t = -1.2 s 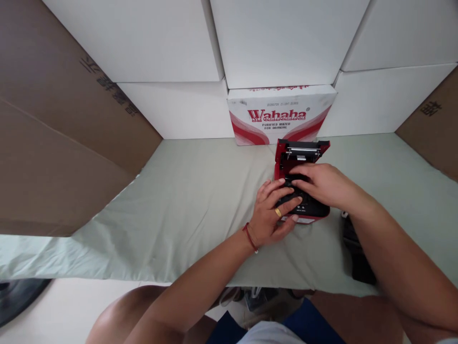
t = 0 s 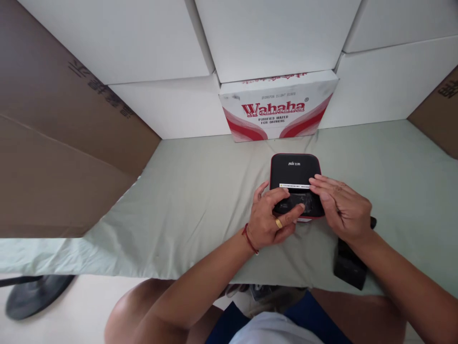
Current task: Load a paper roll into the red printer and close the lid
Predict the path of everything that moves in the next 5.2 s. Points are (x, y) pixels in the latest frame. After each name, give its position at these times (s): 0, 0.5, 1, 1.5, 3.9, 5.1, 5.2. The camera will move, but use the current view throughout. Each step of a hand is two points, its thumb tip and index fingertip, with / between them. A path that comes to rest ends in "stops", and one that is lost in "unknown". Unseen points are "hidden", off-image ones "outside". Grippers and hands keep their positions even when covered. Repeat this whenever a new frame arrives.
black paper roll with white core: (356, 239) (356, 239) (356, 239) (356, 239) (355, 200) (292, 182) (292, 182)
left hand: (290, 217)/(301, 209) (271, 203)/(268, 179) (270, 191)/(259, 159) (271, 191)/(266, 164) (269, 190)/(264, 168) (292, 219)/(306, 217) (292, 220)/(305, 217)
right hand: (321, 194)/(306, 188) (313, 220)/(301, 210) (309, 219)/(299, 214) (310, 187)/(302, 196) (359, 213)/(345, 192) (328, 138)/(329, 115) (325, 147)/(323, 123)

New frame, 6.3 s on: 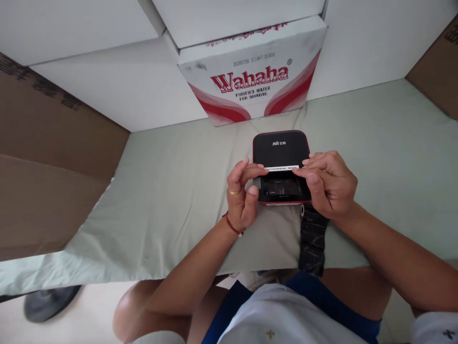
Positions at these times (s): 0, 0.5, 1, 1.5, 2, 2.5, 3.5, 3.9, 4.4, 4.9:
red printer with black lid: (282, 167) (282, 167) (283, 170) (281, 172) (283, 172) (283, 172) (283, 171) (285, 173) stops
black paper roll with white core: (313, 216) (313, 216) (313, 216) (313, 216) (313, 216) (313, 216) (313, 216) (317, 230) (283, 162) (279, 171)
black paper roll with white core: (279, 165) (279, 165) (279, 165) (279, 165) (280, 164) (279, 164) (315, 197) (351, 230) stops
left hand: (255, 192)/(248, 162) (250, 184)/(252, 162) (255, 181)/(239, 155) (257, 181)/(244, 145) (256, 179)/(251, 152) (256, 179)/(254, 153) (255, 172)/(254, 155) (255, 174)/(255, 156) (281, 219)/(280, 189) (283, 207)/(294, 198)
right hand: (309, 176)/(291, 176) (307, 174)/(292, 178) (298, 217)/(280, 198) (291, 207)/(280, 202) (290, 158)/(286, 159) (279, 158)/(279, 157) unknown

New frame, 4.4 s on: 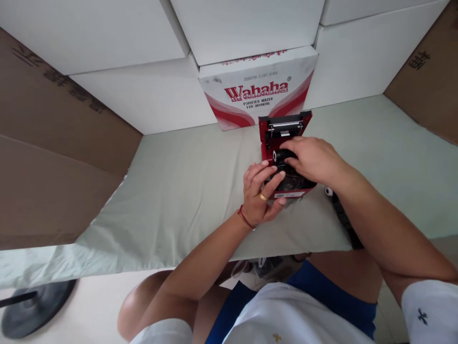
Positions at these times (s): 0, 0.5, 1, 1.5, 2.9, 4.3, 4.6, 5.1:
left hand: (285, 202)/(285, 176) (286, 195)/(296, 184) (290, 199)/(301, 190) (289, 196)/(300, 187) (269, 177)/(256, 150) (262, 164)/(260, 156) stops
right hand: (288, 157)/(280, 149) (285, 148)/(278, 149) (316, 123)/(304, 115) (316, 166)/(301, 162) (310, 196)/(295, 186) (295, 158)/(281, 157) (292, 161)/(284, 156) (286, 158)/(281, 154)

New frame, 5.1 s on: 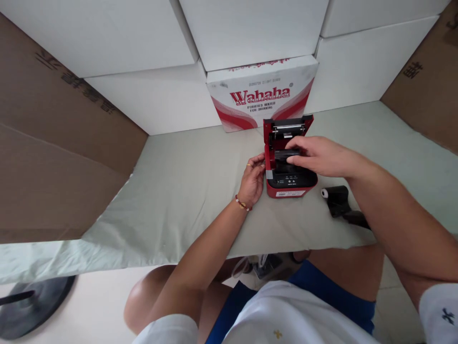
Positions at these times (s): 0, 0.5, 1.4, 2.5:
black paper roll with white core: (288, 156) (326, 174) stops
black paper roll with white core: (335, 194) (335, 194) (328, 206) (283, 151)
left hand: (266, 165)/(263, 157) (266, 165)/(263, 157) (266, 167)/(262, 158) (292, 192)/(294, 182)
right hand: (288, 158)/(283, 155) (325, 170)/(324, 165) (328, 211)/(324, 205) (289, 151)/(286, 151)

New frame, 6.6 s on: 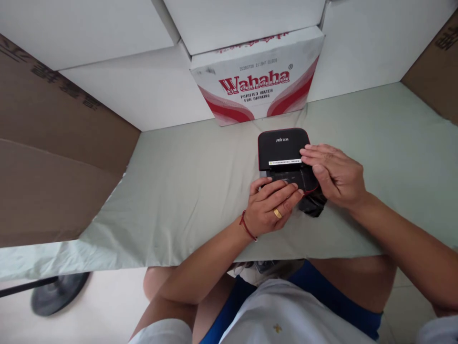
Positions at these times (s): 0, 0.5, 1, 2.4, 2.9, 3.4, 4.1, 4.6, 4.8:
black paper roll with white core: (315, 201) (315, 201) (315, 201) (315, 201) (315, 201) (315, 201) (326, 174) (308, 164) (286, 155)
black paper roll with white core: hidden hidden hidden (281, 159) (281, 161) (328, 145) (357, 194) stops
left hand: (291, 202)/(304, 195) (253, 178)/(269, 164) (247, 171)/(264, 161) (262, 172)/(259, 147) (263, 172)/(259, 147) (262, 172)/(259, 147) (261, 172)/(258, 149) (263, 171)/(260, 150) (262, 180)/(251, 155)
right hand: (313, 163)/(295, 161) (315, 166)/(298, 163) (312, 169)/(297, 162) (284, 155)/(282, 160) (271, 153)/(275, 150) (322, 155)/(333, 148) (327, 176)/(325, 171) (316, 173)/(302, 161) (291, 157)/(284, 150)

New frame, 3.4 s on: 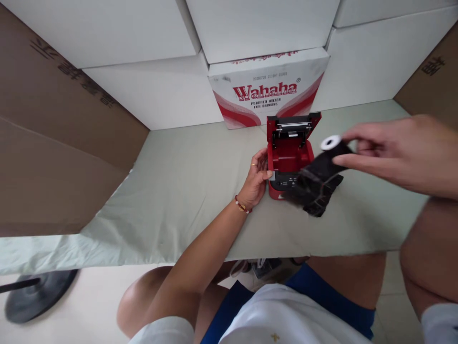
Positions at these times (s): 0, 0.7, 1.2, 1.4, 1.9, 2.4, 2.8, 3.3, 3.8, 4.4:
black paper roll with white core: (318, 201) (328, 179) (316, 166) (292, 158) (288, 158) (288, 161) hidden hidden hidden hidden
black paper roll with white core: (335, 149) (358, 197) stops
left hand: (272, 172)/(268, 150) (271, 172)/(267, 152) (272, 171)/(268, 152) (272, 180)/(262, 156) (292, 195)/(301, 182) (293, 198)/(307, 187) (295, 201)/(310, 191) (277, 183)/(282, 164) (266, 171)/(277, 167) (269, 169)/(259, 144)
right hand: (328, 159)/(338, 153) (329, 180)/(326, 176) (323, 174)/(309, 163) (297, 161)/(290, 154) (293, 156)/(287, 154) unknown

